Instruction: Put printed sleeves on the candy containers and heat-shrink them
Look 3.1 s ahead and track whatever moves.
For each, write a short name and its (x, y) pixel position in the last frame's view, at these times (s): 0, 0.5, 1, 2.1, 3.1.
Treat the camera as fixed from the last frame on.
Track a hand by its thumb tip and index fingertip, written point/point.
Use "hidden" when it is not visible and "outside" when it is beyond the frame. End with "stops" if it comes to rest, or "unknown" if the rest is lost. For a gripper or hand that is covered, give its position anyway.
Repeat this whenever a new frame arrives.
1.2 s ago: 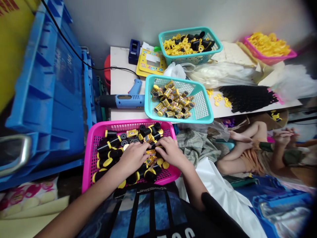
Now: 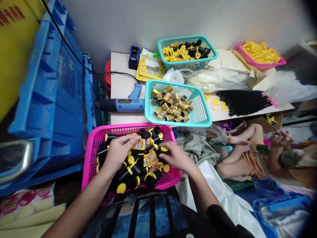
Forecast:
yellow printed sleeve: (140, 144) (139, 146) (141, 142) (138, 143) (142, 153)
black candy container with yellow cap: (163, 151) (153, 144) (150, 142) (144, 142) (145, 153)
left hand: (142, 136)/(140, 136) (138, 136)/(140, 136) (138, 137)/(141, 135) (147, 148)/(145, 138) (153, 160)/(152, 151)
right hand: (161, 155)/(158, 146) (153, 145)/(156, 140) (150, 140)/(154, 139) (147, 149)/(151, 139) (152, 155)/(145, 141)

